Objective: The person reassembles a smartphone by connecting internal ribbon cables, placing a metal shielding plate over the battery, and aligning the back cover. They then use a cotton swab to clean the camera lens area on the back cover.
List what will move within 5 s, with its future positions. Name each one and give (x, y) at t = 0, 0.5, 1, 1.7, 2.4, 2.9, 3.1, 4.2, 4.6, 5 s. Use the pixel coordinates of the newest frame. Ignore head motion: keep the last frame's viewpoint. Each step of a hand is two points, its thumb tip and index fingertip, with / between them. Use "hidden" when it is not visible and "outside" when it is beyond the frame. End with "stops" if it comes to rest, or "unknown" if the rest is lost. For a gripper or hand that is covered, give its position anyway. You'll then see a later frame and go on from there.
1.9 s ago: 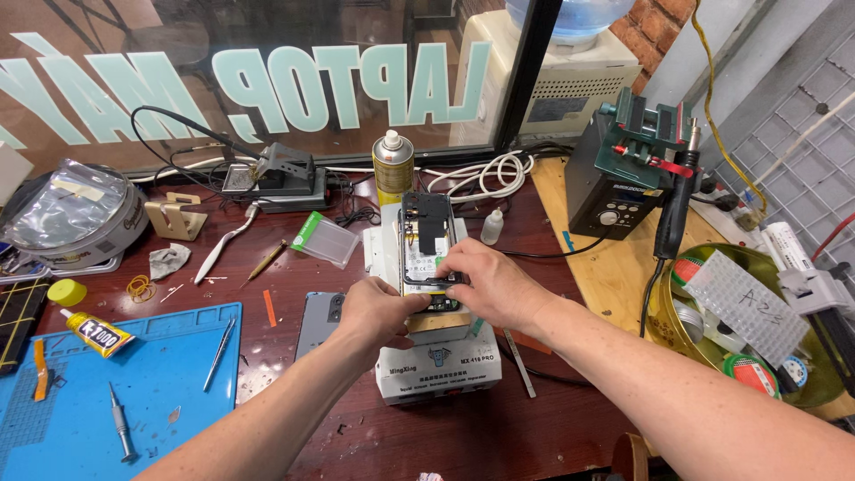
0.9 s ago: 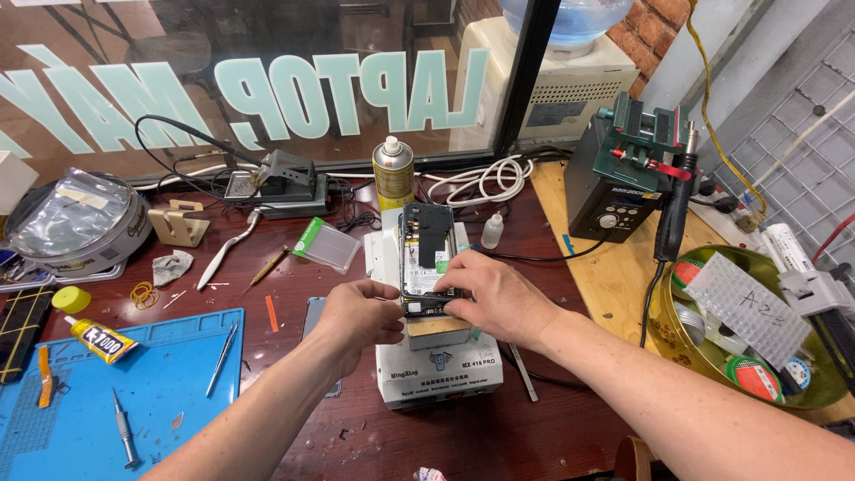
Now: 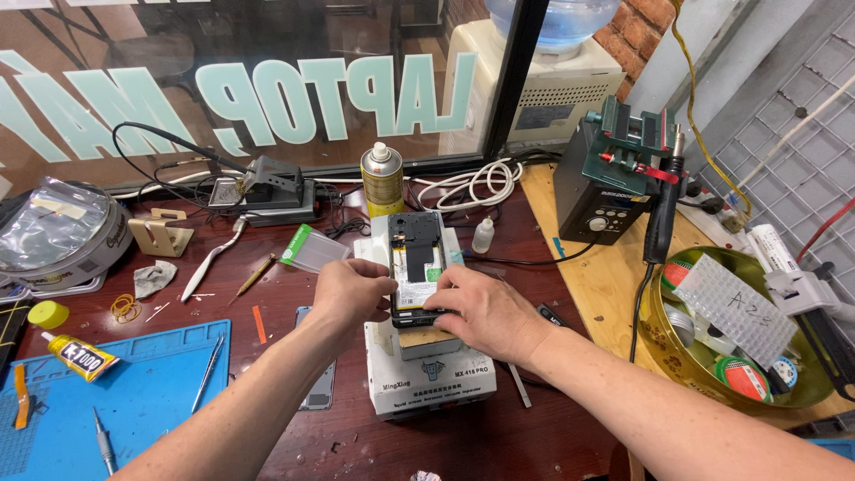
smartphone with exposed battery: (418, 267) (417, 268) (418, 268) (425, 277) (429, 283) (424, 276) stops
left hand: (395, 283)/(390, 280) (377, 280)/(382, 277) (382, 285)/(383, 282) (395, 234)/(397, 220) (398, 240)/(399, 229) (396, 256)/(374, 226) (406, 311)/(375, 276) (394, 307)/(371, 285) (394, 298)/(374, 293) (413, 253)/(383, 238)
right hand: (439, 327)/(432, 308) (438, 324)/(434, 305) (438, 332)/(433, 313) (429, 279)/(442, 211) (443, 264)/(437, 223) (453, 285)/(456, 245) (447, 319)/(449, 262) (448, 311)/(457, 304) (445, 304)/(456, 301) (448, 295)/(454, 291)

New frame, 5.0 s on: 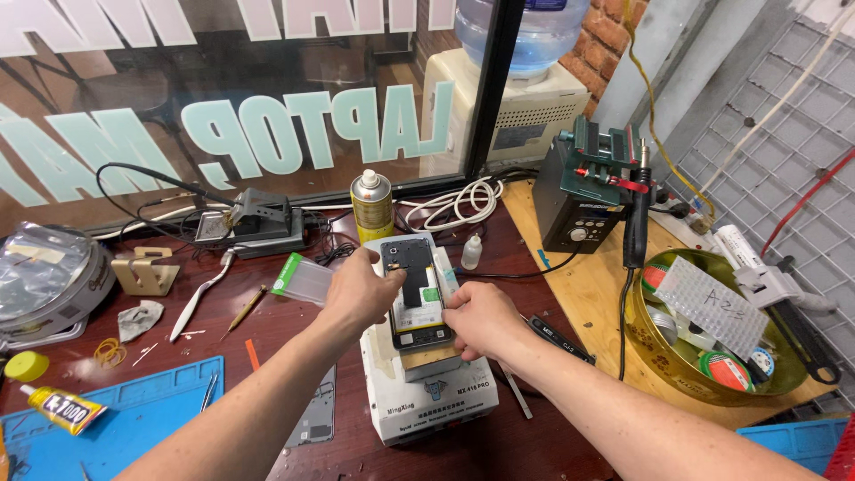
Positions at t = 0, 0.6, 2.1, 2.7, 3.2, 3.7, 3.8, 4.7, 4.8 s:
smartphone with exposed battery: (415, 293) (411, 308) (418, 238) (424, 270) (416, 284) (397, 288) (399, 287) (396, 276) (401, 272)
left hand: (406, 275)/(374, 263) (438, 270)/(396, 242) (414, 230)/(430, 232) (413, 264)/(413, 254) (383, 288)/(377, 263) (388, 281)/(389, 269) (388, 279)/(387, 267) (383, 262)/(379, 259) (387, 254)/(383, 248)
right hand: (444, 315)/(448, 310) (448, 312)/(444, 295) (425, 199)/(412, 187) (441, 263)/(433, 242) (447, 272)/(439, 260) (411, 276)/(414, 270) (411, 273)/(414, 267) (397, 259)/(386, 247) (403, 252)/(396, 243)

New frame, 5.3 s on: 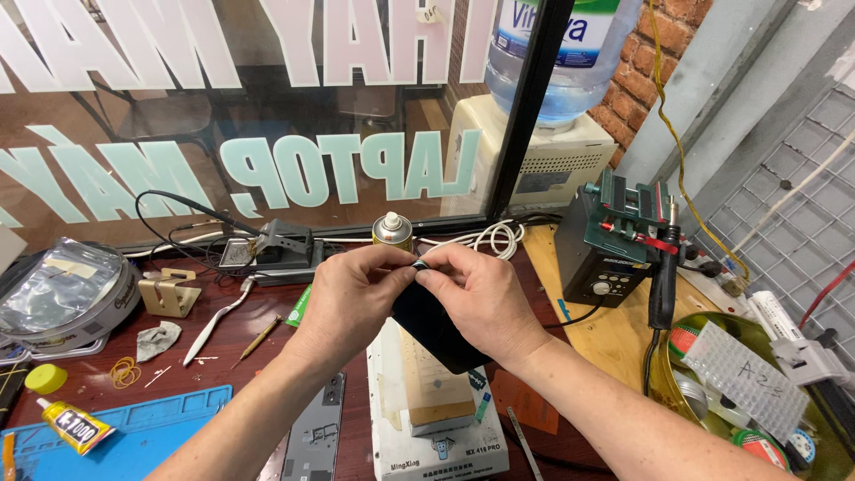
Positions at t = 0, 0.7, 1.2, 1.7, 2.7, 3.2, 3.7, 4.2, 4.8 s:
smartphone with exposed battery: (433, 321) (422, 288) (421, 278) (428, 319) (414, 327) (395, 330) (388, 331) stops
left hand: (410, 270)/(411, 263) (393, 253)/(403, 242) (409, 248)/(414, 232) (425, 310)/(427, 296) (406, 313)/(402, 299) (356, 326)/(354, 316) (359, 324)/(358, 316) (361, 323)/(360, 315) (357, 322)/(353, 305)
right hand: (422, 276)/(418, 272) (429, 254)/(428, 227) (443, 232)/(432, 225) (453, 308)/(448, 296) (423, 313)/(422, 306) (426, 322)/(422, 296) (415, 318)/(402, 307) (417, 319)/(408, 309) (422, 316)/(385, 305)

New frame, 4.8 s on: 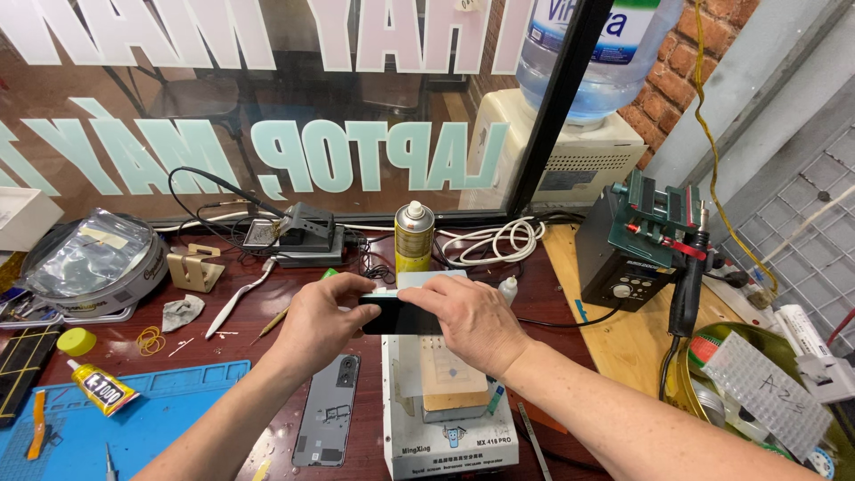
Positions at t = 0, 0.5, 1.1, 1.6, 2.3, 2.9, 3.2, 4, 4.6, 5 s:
smartphone with exposed battery: (401, 314) (435, 279) (467, 265) (461, 313) (446, 339) stops
brass precision screwdriver: (270, 326) (270, 326) (270, 326) (270, 326) (270, 326) (270, 326) (270, 326) (270, 326) (293, 300) (360, 317)
left hand: (374, 307)/(370, 290) (387, 259)/(393, 244) (454, 267)/(436, 256) (425, 318)/(432, 319) (414, 352)/(402, 332) (423, 359)/(397, 309) (320, 330)/(318, 326) (269, 355)/(269, 351) (298, 311)/(287, 308) (377, 330)/(375, 328)
right hand: (439, 305)/(404, 291) (458, 272)/(447, 251) (455, 248)/(439, 251) (478, 283)/(461, 287) (454, 313)/(456, 309) (447, 350)/(455, 289) (442, 349)/(449, 294) (406, 354)/(405, 337) (428, 353)/(425, 341) (400, 284)/(401, 291)

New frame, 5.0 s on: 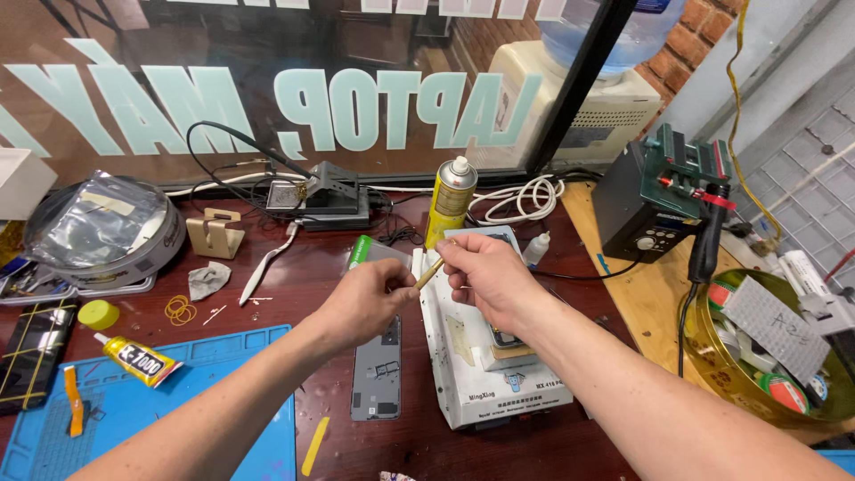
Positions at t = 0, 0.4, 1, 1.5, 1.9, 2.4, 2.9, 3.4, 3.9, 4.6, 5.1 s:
brass precision screwdriver: (429, 274) (486, 282) (507, 291) (493, 282) (520, 277) (541, 292) (531, 290) (449, 312) (386, 356) (404, 360) (398, 351)
small black SIM tray: (386, 369) (386, 369) (378, 361) (270, 351) hidden hidden hidden hidden hidden (309, 364) (309, 364)
left hand: (411, 292)/(408, 291) (359, 365)/(363, 350) (349, 373)/(345, 367) (262, 360)/(257, 363) (325, 367)/(316, 372) (326, 371)/(316, 369) (345, 382)/(332, 370) (321, 372)/(322, 365) (310, 328)/(340, 345) (378, 407)/(350, 382) (375, 407)/(348, 380)
right hand: (438, 244)/(438, 251) (496, 252)/(496, 265) (500, 263)/(498, 275) (502, 249)/(494, 262) (539, 241)/(531, 256) (554, 259)/(544, 267) (547, 255)/(538, 270) (436, 291)/(429, 290) (395, 333)/(389, 335) (411, 340)/(406, 341) (408, 332)/(403, 333)

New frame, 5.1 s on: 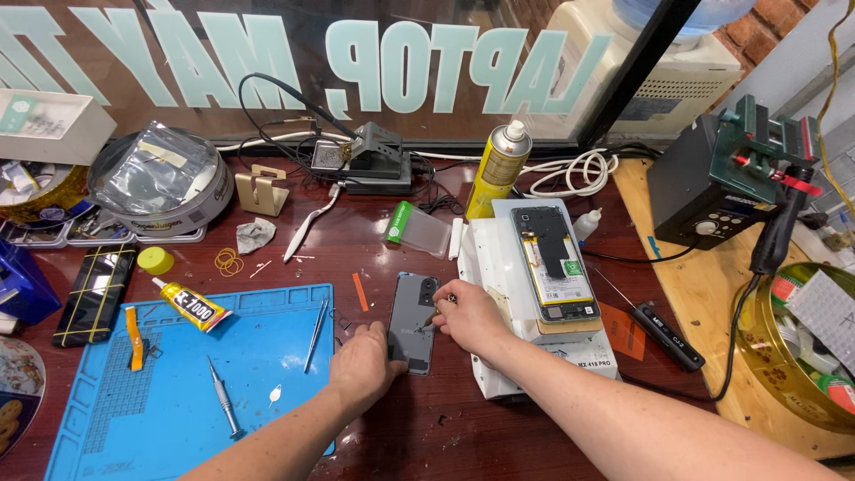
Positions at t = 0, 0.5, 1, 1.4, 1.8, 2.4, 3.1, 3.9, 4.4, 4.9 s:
brass precision screwdriver: (436, 315) (430, 285) (435, 291) (430, 308) (433, 314) (425, 294) (430, 307) (436, 308) (439, 301) (440, 300)
left hand: (405, 370)/(380, 342) (385, 296)/(397, 304) (370, 288)/(379, 284) (369, 298)/(378, 290) (374, 309)/(382, 300) (388, 302)/(404, 309) (378, 303)/(388, 306) (385, 313)/(398, 319) (391, 311)/(396, 306) (385, 300)/(391, 306)
right hand: (441, 301)/(435, 301) (437, 272)/(430, 272) (444, 275)/(438, 274) (437, 295)/(431, 295) (440, 299)/(433, 299) (436, 281)/(428, 279) (438, 293)/(432, 293) (443, 292)/(436, 292) (446, 286)/(441, 288) (447, 283)/(441, 285)

